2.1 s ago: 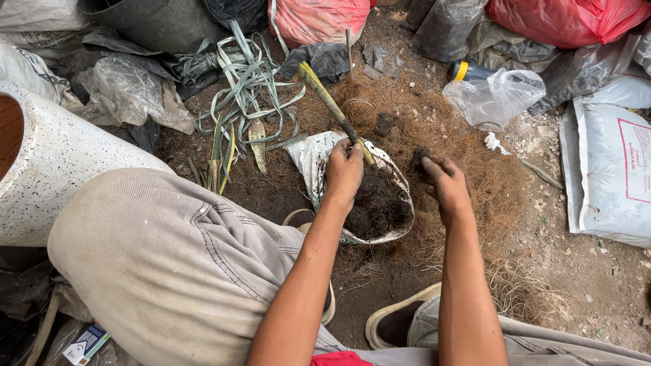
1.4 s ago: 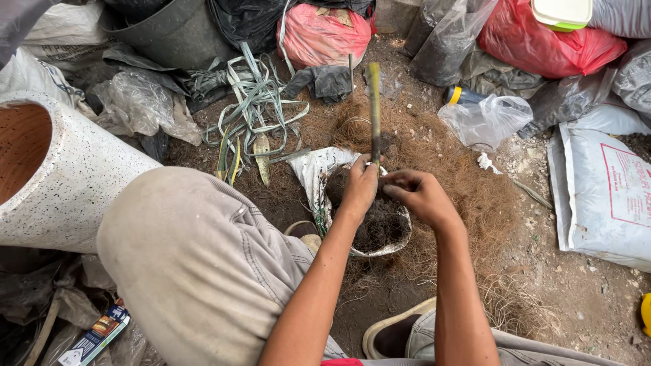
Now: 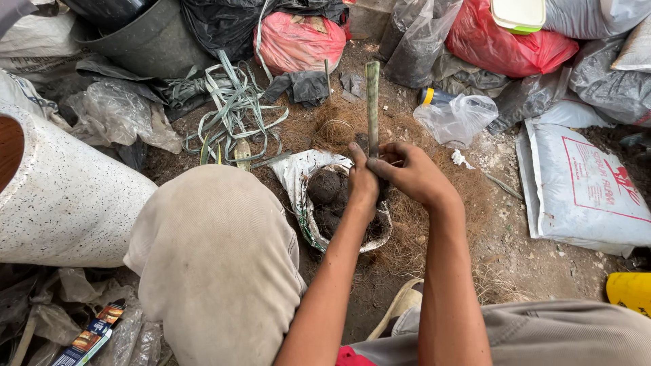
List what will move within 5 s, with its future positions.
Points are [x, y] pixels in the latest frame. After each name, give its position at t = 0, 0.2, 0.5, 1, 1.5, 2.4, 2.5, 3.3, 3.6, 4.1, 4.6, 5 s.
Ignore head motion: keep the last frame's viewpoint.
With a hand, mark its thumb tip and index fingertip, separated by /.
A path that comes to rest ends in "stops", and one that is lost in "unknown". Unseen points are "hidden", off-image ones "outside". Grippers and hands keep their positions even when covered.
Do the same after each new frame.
snake plant leaf cutting with soil-covered base: [373, 127] [382, 125] [412, 139] [440, 169] [441, 168] [440, 159] [436, 156] [428, 158] [430, 166] [438, 152] [435, 157] [428, 156]
left hand: [351, 146]/[386, 161] [357, 142]/[382, 160] [385, 148]/[379, 156] [390, 164]/[383, 176] [390, 173]/[387, 208] [391, 175]/[392, 214] [392, 177]/[396, 214] [382, 172]/[390, 205] [383, 171]/[400, 199] [397, 169]/[396, 209] [394, 167]/[400, 198] [390, 173]/[396, 208]
right hand: [373, 164]/[381, 153] [380, 154]/[384, 153] [402, 171]/[395, 165] [414, 190]/[413, 184] [410, 192]/[412, 184] [412, 184]/[417, 176] [409, 185]/[414, 176] [419, 182]/[424, 174] [411, 185]/[406, 177] [418, 183]/[416, 173] [416, 181]/[418, 178] [416, 182]/[417, 172]

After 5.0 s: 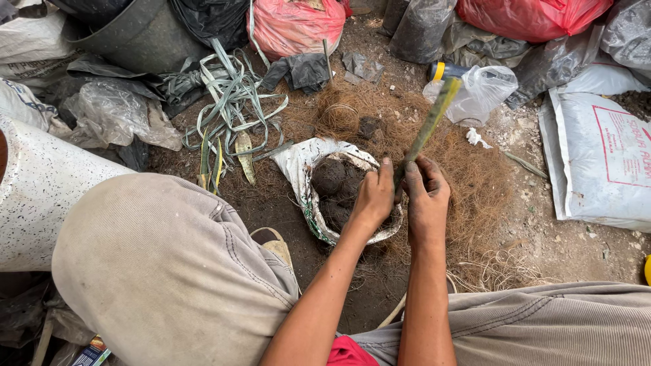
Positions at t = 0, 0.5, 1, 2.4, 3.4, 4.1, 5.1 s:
snake plant leaf cutting with soil-covered base: [422, 138] [443, 153] [426, 135] [312, 120] [333, 127] [357, 131] [337, 132]
dark clump of soil: hidden hidden hidden hidden [368, 176] [378, 168] [406, 166]
left hand: [384, 159]/[392, 196] [386, 163]/[391, 194] [380, 159]/[389, 181] [301, 141]/[332, 156] [343, 148]/[345, 163] [365, 157]/[367, 167] [357, 156]/[347, 166]
right hand: [410, 167]/[412, 156] [409, 164]/[413, 165] [399, 166]/[400, 165] [342, 196]/[365, 185] [367, 176]/[371, 183] [390, 164]/[383, 169] [418, 172]/[412, 170]

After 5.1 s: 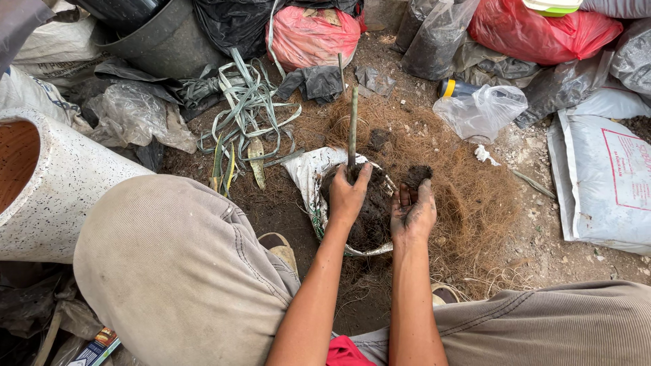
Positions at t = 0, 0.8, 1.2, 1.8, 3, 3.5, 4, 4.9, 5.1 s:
snake plant leaf cutting with soil-covered base: [352, 140] [319, 146] [383, 171] [372, 144] [433, 159] [458, 182] [461, 170] [459, 166] [468, 163]
dark clump of soil: [417, 177] [447, 191] [437, 183] [411, 172] hidden hidden hidden hidden hidden
left hand: [370, 164]/[359, 174] [344, 160]/[344, 175] [390, 200]/[371, 201] [374, 163]/[366, 175] [394, 169]/[389, 159] [372, 158]/[389, 164] [365, 170]/[375, 175] [366, 177]/[374, 180] [366, 177]/[374, 182]
right hand: [429, 183]/[423, 181] [460, 201]/[452, 196] [440, 187]/[440, 185] [416, 183]/[419, 170] [405, 183]/[404, 170] [446, 177]/[431, 191] [435, 172]/[423, 174] [441, 177]/[425, 182] [449, 177]/[429, 200]

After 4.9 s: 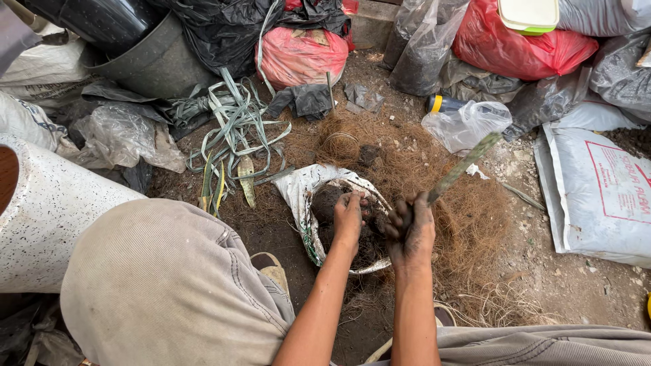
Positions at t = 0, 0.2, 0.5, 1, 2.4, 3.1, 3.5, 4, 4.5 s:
snake plant leaf cutting with soil-covered base: [444, 184] [452, 181] [436, 178] [437, 182] [437, 179] [322, 159] [298, 168] [288, 177] [289, 181]
left hand: [354, 194]/[363, 197] [354, 194]/[362, 199] [355, 193]/[364, 198] [358, 195]/[363, 198] [358, 194]/[364, 200] [338, 178]/[342, 190] [318, 181]/[323, 192] [308, 183]/[315, 189] [311, 184]/[316, 190]
right hand: [427, 195]/[411, 199] [434, 194]/[416, 218] [416, 199]/[404, 196] [427, 192]/[411, 207] [437, 195]/[408, 218] [392, 190]/[371, 185] [341, 214]/[354, 193] [337, 216]/[352, 200] [343, 223]/[360, 211]

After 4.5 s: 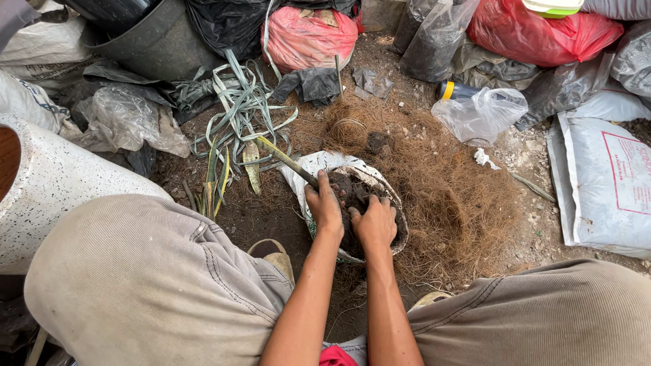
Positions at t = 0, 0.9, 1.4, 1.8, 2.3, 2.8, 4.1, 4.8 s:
snake plant leaf cutting with soil-covered base: [297, 169] [305, 171] [322, 161] [310, 167] [317, 159] [320, 165] [355, 154] [413, 163]
left hand: [320, 173]/[324, 179] [332, 179]/[327, 180] [354, 176]/[346, 180] [342, 172]/[334, 173] [356, 173]/[344, 172] [357, 179]/[345, 176] [367, 172]/[373, 186] [387, 175]/[398, 179]
right hand: [351, 213]/[369, 201] [386, 182]/[387, 189] [386, 186]/[385, 179] [379, 186]/[380, 178] [386, 198]/[379, 200] [393, 202]/[402, 188] [382, 193]/[385, 192] [418, 186]/[396, 186]

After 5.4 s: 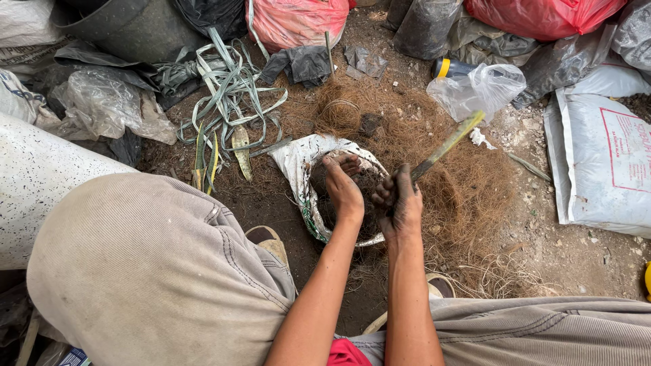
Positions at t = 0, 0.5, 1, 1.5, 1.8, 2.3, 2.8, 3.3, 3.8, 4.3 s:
snake plant leaf cutting with soil-covered base: [427, 164] [422, 161] [436, 156] [429, 157] [439, 155] [436, 161] [435, 156] [432, 149] [415, 159] [411, 153]
left hand: [326, 161]/[353, 161] [321, 162]/[351, 164] [324, 163]/[351, 163] [329, 163]/[354, 165] [328, 162]/[355, 164] [332, 162]/[357, 166] [334, 161]/[358, 166] [345, 157]/[370, 165] [365, 149]/[388, 152] [362, 150]/[378, 158]
right hand: [409, 164]/[398, 177] [395, 170]/[390, 164] [423, 165]/[404, 188] [420, 163]/[404, 174] [423, 164]/[407, 177] [422, 167]/[407, 172] [427, 166]/[415, 161] [429, 161]/[406, 177] [414, 165]/[401, 162] [406, 168]/[383, 165]

